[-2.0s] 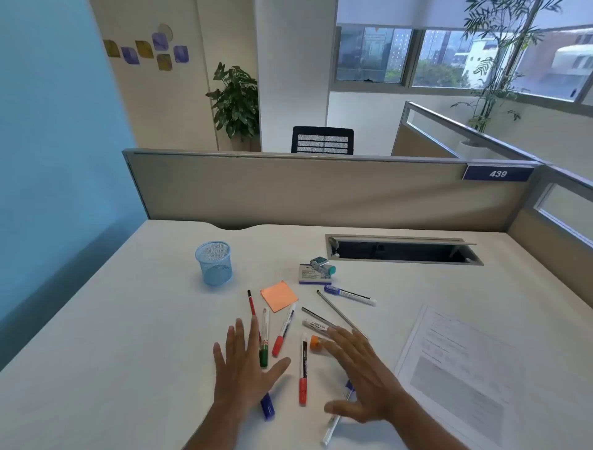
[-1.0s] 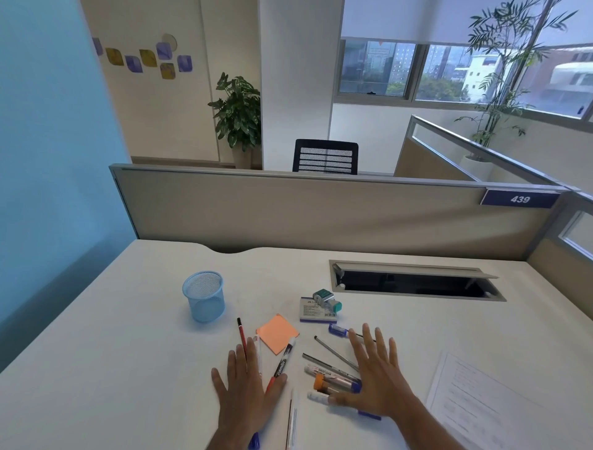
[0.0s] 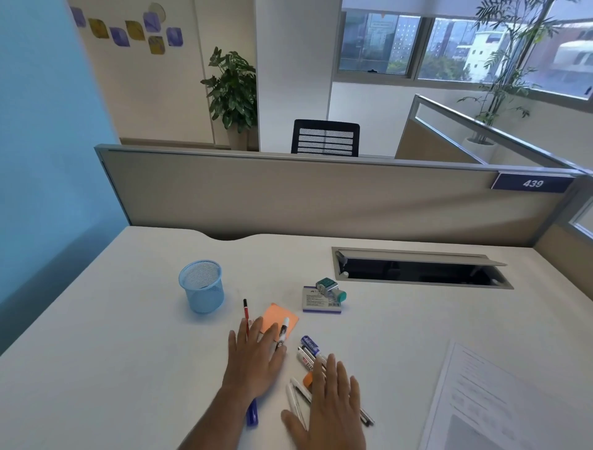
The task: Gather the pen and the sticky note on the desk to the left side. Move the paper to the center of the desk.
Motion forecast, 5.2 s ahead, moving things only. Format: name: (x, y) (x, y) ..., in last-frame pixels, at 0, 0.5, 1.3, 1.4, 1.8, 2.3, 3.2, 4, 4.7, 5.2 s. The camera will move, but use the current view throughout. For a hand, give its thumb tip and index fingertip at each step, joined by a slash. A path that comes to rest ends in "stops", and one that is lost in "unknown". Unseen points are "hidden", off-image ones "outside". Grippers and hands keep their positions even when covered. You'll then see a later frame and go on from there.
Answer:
orange sticky note pad: (279, 320) (244, 333) (160, 347) (152, 344) (143, 334) stops
printed paper sheet: (491, 408) (491, 408) (491, 408) (491, 408) (491, 408) (491, 408) (491, 408) (485, 445) (427, 424) (357, 408)
red pencil: (246, 313) (213, 332) (121, 356) (115, 353) (105, 343) (100, 345) (120, 360) stops
red-capped white marker: (283, 332) hidden hidden hidden hidden hidden (159, 361) stops
red-capped marker with black label: (295, 404) (280, 412) (232, 399) (222, 395) (204, 386) (200, 383) (179, 366) stops
black marker with blue cap: (252, 413) outside (186, 435) (185, 426) (177, 407) (171, 409) (149, 392) stops
blue-capped marker with black label: (305, 393) (270, 377) hidden hidden hidden hidden (198, 361) stops
blue-capped white marker: (309, 359) (268, 346) (179, 342) (171, 337) (161, 327) (160, 326) (183, 329) stops
slim blue-capped marker pen: (312, 347) (273, 332) (183, 328) (174, 324) (163, 315) (162, 310) (179, 311) stops
thin black pen: (335, 388) (312, 371) (247, 351) (242, 346) (232, 336) (232, 335) hidden (211, 331) stops
thin grey pencil: hidden hidden (248, 347) (242, 342) (232, 333) (231, 331) hidden (210, 326) stops
clear tube with orange cap: (310, 381) (274, 362) (190, 347) (182, 342) hidden hidden (183, 340) stops
left hand: (281, 344)/(274, 322) (245, 371)/(242, 345) (186, 357)/(160, 353) (181, 353)/(155, 351) (167, 341)/(144, 339) (167, 336)/(142, 334) (258, 341)/(239, 313) outside/(425, 408) outside/(383, 406) (315, 435)/(305, 383)
right hand: (280, 420)/(316, 372) (252, 391)/(278, 337) (185, 362)/(191, 325) (180, 355)/(184, 322) (170, 345)/(172, 315) (171, 343)/(173, 311) (264, 350)/(277, 315) (465, 419)/(487, 400) (411, 418)/(428, 391) (338, 431)/(352, 390)

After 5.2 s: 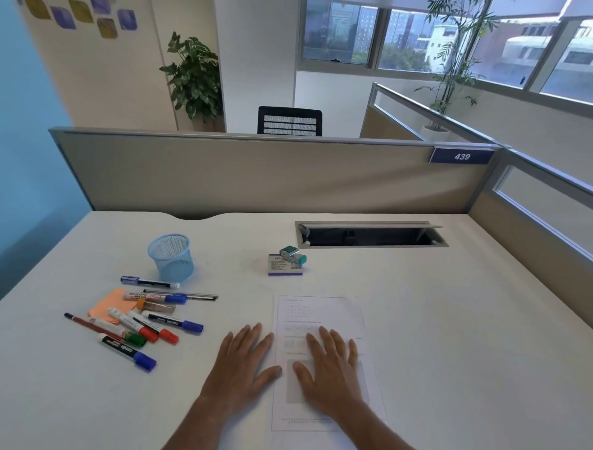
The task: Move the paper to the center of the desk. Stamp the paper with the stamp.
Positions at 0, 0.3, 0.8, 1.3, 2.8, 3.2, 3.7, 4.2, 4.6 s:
printed paper sheet: (322, 360) (305, 365) (294, 371) (296, 364) stops
teal and metal stamp: (293, 255) (293, 255) (293, 255) (293, 255) (293, 255) (308, 252) (307, 249) (302, 224) (302, 238)
left hand: (278, 365)/(270, 329) (262, 376)/(255, 334) (248, 385)/(241, 338) (247, 384)/(241, 339) (272, 272)/(256, 264) (277, 274)/(260, 267) (280, 269)/(265, 261) (285, 252)/(263, 236) (286, 270)/(264, 247)
right hand: (298, 361)/(310, 332) (276, 375)/(289, 350) (310, 352)/(322, 325) (311, 355)/(323, 330) (295, 260)/(301, 264) (308, 261)/(310, 264) (306, 255)/(306, 258) (302, 225)/(304, 233) (301, 235)/(306, 232)

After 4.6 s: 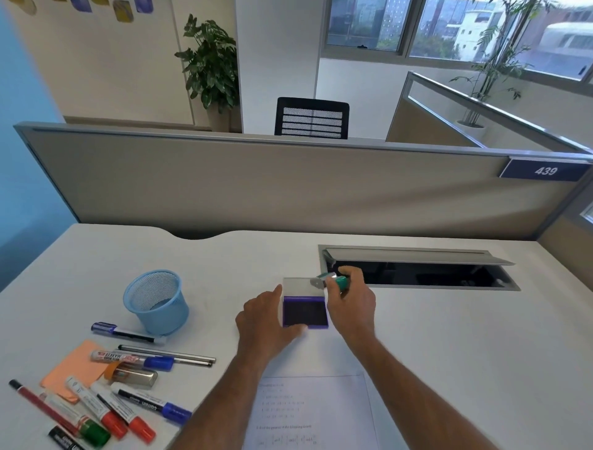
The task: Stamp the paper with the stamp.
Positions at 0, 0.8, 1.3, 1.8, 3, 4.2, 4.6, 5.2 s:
teal and metal stamp: (331, 281) hidden hidden hidden (321, 331) outside outside outside
purple ink pad with lid: (305, 308) (296, 307) (292, 308) (293, 309) (304, 308) stops
left hand: (308, 325)/(280, 287) (306, 320)/(287, 295) (306, 321)/(288, 297) (303, 321)/(288, 294) (313, 378)/(292, 330) outside outside outside
right hand: (330, 279)/(337, 273) (301, 302)/(307, 296) (295, 304)/(302, 291) (296, 305)/(307, 295) (316, 329)/(322, 319) outside outside outside

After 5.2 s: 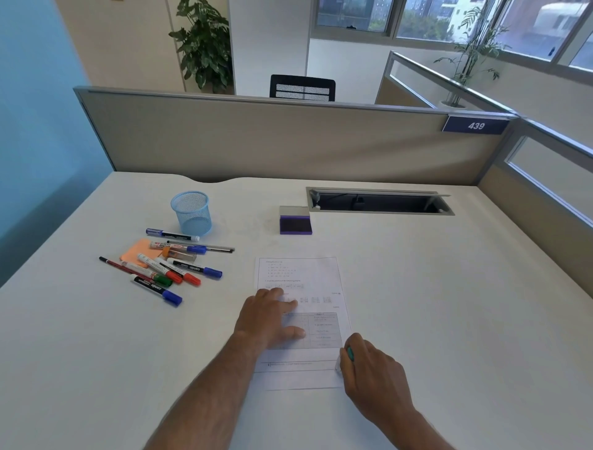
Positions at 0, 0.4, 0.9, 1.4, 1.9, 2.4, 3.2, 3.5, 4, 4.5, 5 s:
teal and metal stamp: (347, 357) (349, 364) (350, 368) (349, 376) (344, 370) (342, 374) (363, 330) (358, 301) (340, 238) (328, 204) (317, 198)
left hand: (304, 332)/(294, 300) (305, 332)/(294, 301) (305, 333)/(294, 300) (305, 333)/(294, 301) (305, 333)/(294, 301) (306, 333)/(293, 300) (308, 332)/(295, 301) (308, 317)/(295, 298) (290, 253)/(281, 247) (290, 231)/(277, 225) (288, 225)/(278, 222)
right hand: (345, 352)/(352, 361) (348, 359)/(355, 367) (346, 361)/(355, 370) (343, 371)/(352, 377) (343, 360)/(353, 366) (342, 376)/(355, 382) (366, 322)/(370, 330) (362, 299)/(365, 303) (344, 242)/(340, 244) (328, 211)/(330, 214) (315, 204)/(317, 209)

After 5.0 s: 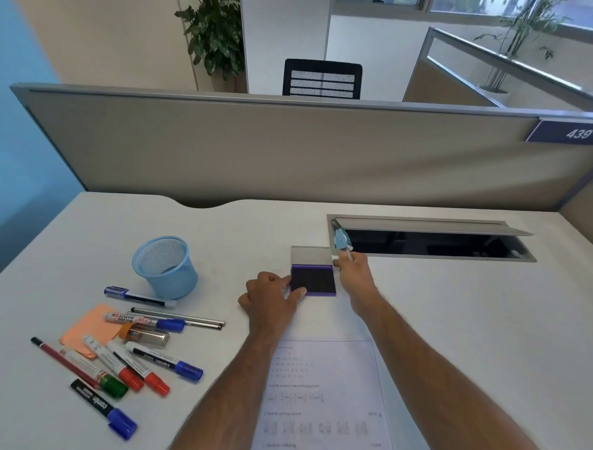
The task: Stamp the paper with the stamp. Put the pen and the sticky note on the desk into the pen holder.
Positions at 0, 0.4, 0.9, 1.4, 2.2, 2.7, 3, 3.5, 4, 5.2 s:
teal and metal stamp: (345, 244) (344, 247) (352, 259) (323, 264) (324, 268) stops
blue-capped white marker: (145, 321) (145, 321) (145, 321) (145, 321) (145, 321) (145, 321) (145, 321) (119, 323) (168, 313) (122, 271)
thin black pen: (177, 319) (177, 319) (177, 319) (177, 319) (177, 319) (177, 319) (177, 319) (177, 319) (177, 319) (197, 326)
left hand: (302, 284)/(288, 275) (303, 284)/(290, 275) (305, 287)/(293, 276) (303, 282)/(288, 277) (303, 283)/(285, 278) (303, 300)/(286, 285) (279, 318)/(269, 300) (175, 337)/(183, 321) (181, 317)/(179, 311) (190, 318)/(193, 314)
right hand: (340, 250)/(343, 255) (340, 254)/(343, 253) (354, 268)/(349, 271) (327, 271)/(332, 268) (323, 276)/(342, 265) (332, 285)/(353, 273) (328, 300)/(342, 289) (222, 324)/(225, 310) (191, 327)/(194, 298) (172, 259)/(170, 240)

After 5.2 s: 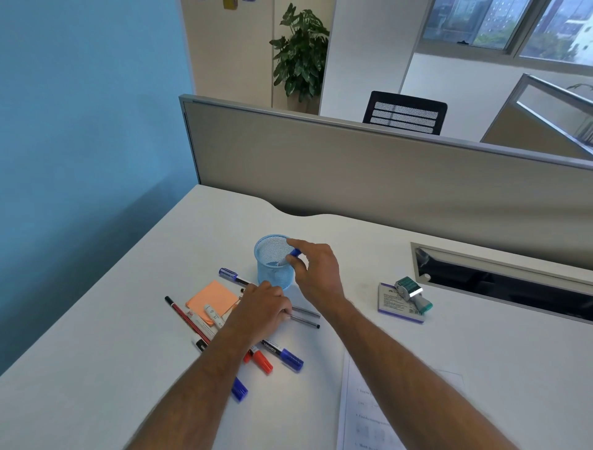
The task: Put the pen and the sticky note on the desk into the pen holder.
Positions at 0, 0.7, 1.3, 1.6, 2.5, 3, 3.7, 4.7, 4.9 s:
slim blue-capped marker pen: (240, 280) (240, 280) (240, 280) (240, 280) (240, 280) (240, 280) (258, 293) (300, 280) (316, 243)
thin black pen: (296, 319) (310, 282) (314, 257) (296, 250) (286, 260) (286, 260) (286, 260) hidden hidden
thin grey pencil: (298, 310) (298, 310) (298, 310) (298, 310) (319, 284) (292, 250) (289, 256) stops
left hand: (291, 310)/(291, 308) (310, 274)/(302, 249) (281, 268)/(273, 267) (306, 312)/(307, 297) (315, 286)/(314, 282) (241, 275)/(245, 262) (253, 291)/(259, 281) (296, 300)/(289, 277) (269, 308)/(266, 293)
right hand: (291, 255)/(290, 239) (354, 268)/(356, 258) (324, 251)/(325, 249) (298, 237)/(302, 243) (316, 281)/(320, 272) (305, 246)/(302, 234) (294, 275)/(299, 260) (313, 263)/(334, 253) (321, 233)/(350, 220)

